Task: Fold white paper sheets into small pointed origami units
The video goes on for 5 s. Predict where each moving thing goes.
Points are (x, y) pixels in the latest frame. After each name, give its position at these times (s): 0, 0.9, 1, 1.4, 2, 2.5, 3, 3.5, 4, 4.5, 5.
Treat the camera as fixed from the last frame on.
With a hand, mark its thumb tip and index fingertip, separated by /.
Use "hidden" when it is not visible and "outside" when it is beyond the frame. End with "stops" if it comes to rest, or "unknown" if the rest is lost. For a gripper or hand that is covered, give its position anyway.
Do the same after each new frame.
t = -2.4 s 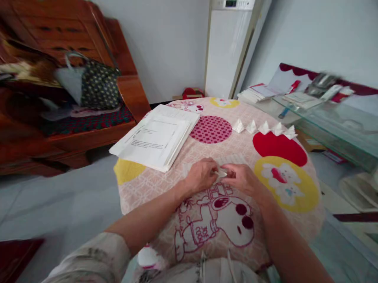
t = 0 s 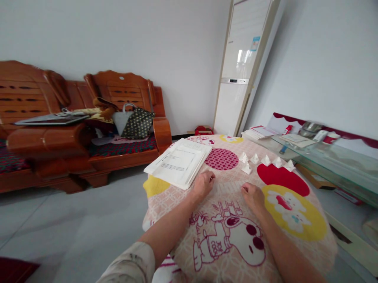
white printed paper sheet: (178, 161) (178, 161) (178, 161) (181, 159) (181, 162) (184, 162) (204, 171) (215, 176) (232, 188) (238, 189) (234, 188)
left hand: (212, 179)/(215, 179) (189, 170)/(187, 169) (188, 170)/(187, 170) (185, 169)/(186, 171) (191, 186)/(197, 173) (189, 177)/(191, 177) (221, 184)/(221, 187) (229, 187)/(224, 193) (220, 188)/(224, 192) (224, 196)/(216, 199) (218, 187)/(215, 174)
right hand: (243, 188)/(241, 191) (243, 188)/(242, 193) (242, 188)/(242, 193) (243, 188)/(243, 193) (243, 188)/(242, 192) (243, 189)/(243, 192) (236, 189)/(234, 178) (234, 193)/(225, 190) (252, 198)/(249, 199) (255, 194)/(257, 197) (251, 191)/(248, 183)

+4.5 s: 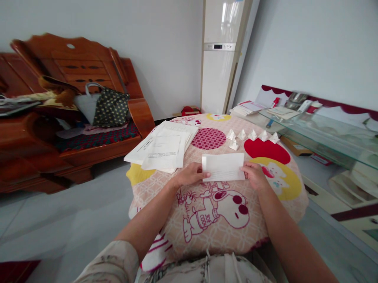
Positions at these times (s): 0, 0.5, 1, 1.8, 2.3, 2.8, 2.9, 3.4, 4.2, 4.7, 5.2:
left hand: (210, 175)/(203, 178) (205, 167)/(202, 155) (205, 167)/(207, 164) (205, 167)/(205, 160) (204, 167)/(204, 159) (204, 166)/(205, 159) (204, 166)/(205, 159) (204, 166)/(204, 159) (203, 167)/(216, 163) (217, 170)/(222, 165) (224, 174)/(225, 163)
right hand: (241, 169)/(242, 171) (237, 167)/(234, 160) (236, 166)/(233, 164) (236, 165)/(234, 164) (236, 164)/(234, 164) (236, 165)/(233, 164) (236, 165)/(233, 164) (236, 165)/(233, 164) (236, 165)/(233, 164) (236, 164)/(233, 163) (237, 164)/(236, 164)

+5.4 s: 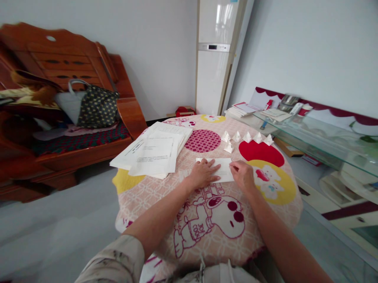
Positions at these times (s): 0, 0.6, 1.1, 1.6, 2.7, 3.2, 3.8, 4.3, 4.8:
left hand: (220, 178)/(220, 166) (219, 178)/(220, 166) (219, 178)/(220, 166) (221, 180)/(220, 165) (209, 178)/(215, 175) (209, 182)/(214, 179) (211, 184)/(215, 180) (214, 177)/(214, 178) (208, 170)/(209, 171)
right hand: (231, 167)/(227, 167) (222, 181)/(221, 182) (243, 181)/(242, 183) (224, 170)/(218, 163) (223, 171)/(218, 164) (220, 183)/(218, 184) (237, 174)/(237, 176) (223, 177)/(220, 180) (226, 172)/(222, 175)

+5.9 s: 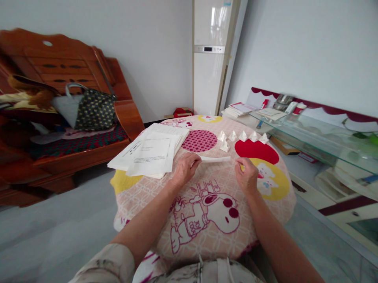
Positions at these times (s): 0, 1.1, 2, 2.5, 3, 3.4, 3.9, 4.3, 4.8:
white printed paper sheet: (215, 160) (211, 150) (206, 169) (201, 172) (203, 173) (205, 170) (204, 170) (204, 171) (219, 172)
left hand: (199, 161)/(200, 163) (191, 153)/(191, 155) (191, 167)/(195, 163) (214, 173)/(208, 171) (210, 172)/(208, 171) (215, 175)/(208, 173) (214, 176)/(209, 174) (212, 171)/(212, 173) (218, 172)/(218, 172)
right hand: (238, 164)/(235, 162) (229, 164)/(234, 150) (222, 165)/(218, 159) (216, 173)/(209, 165) (217, 171)/(212, 162) (221, 165)/(218, 157) (221, 166)/(218, 157) (228, 159)/(223, 158) (227, 160)/(224, 159)

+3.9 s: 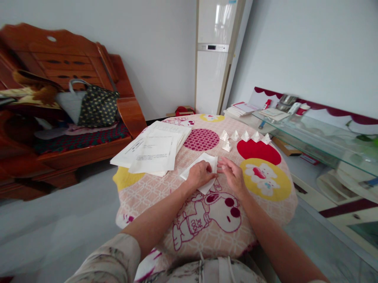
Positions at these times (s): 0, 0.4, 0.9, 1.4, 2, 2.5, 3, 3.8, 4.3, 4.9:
white printed paper sheet: (206, 169) (206, 170) (221, 172) (208, 170) (212, 198) (203, 199) (204, 201) stops
left hand: (216, 175)/(210, 173) (213, 170)/(214, 172) (221, 171)/(220, 171) (193, 151)/(197, 139) (208, 165)/(203, 169) (203, 168)/(200, 170) (207, 169)/(205, 171) (209, 167)/(206, 169) stops
right hand: (222, 165)/(220, 156) (231, 159)/(225, 157) (229, 160)/(226, 159) (224, 159)/(220, 160) (219, 171)/(216, 172) (211, 170)/(216, 175) (207, 171)/(214, 176) (209, 169)/(212, 175) stops

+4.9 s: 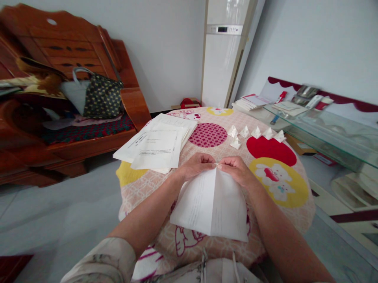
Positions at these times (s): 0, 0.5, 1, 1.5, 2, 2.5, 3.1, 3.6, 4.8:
white printed paper sheet: (213, 202) (216, 183) (217, 175) stops
left hand: (219, 167)/(214, 168) (207, 164)/(213, 158) (215, 171)/(216, 159) (214, 169)/(215, 158) stops
right hand: (217, 167)/(222, 173) (234, 164)/(239, 165) (239, 158)/(238, 157) (242, 160)/(239, 161) (242, 161)/(239, 162) (244, 166)/(240, 161) (244, 168)/(238, 163) (243, 167)/(241, 161) (244, 174)/(240, 171)

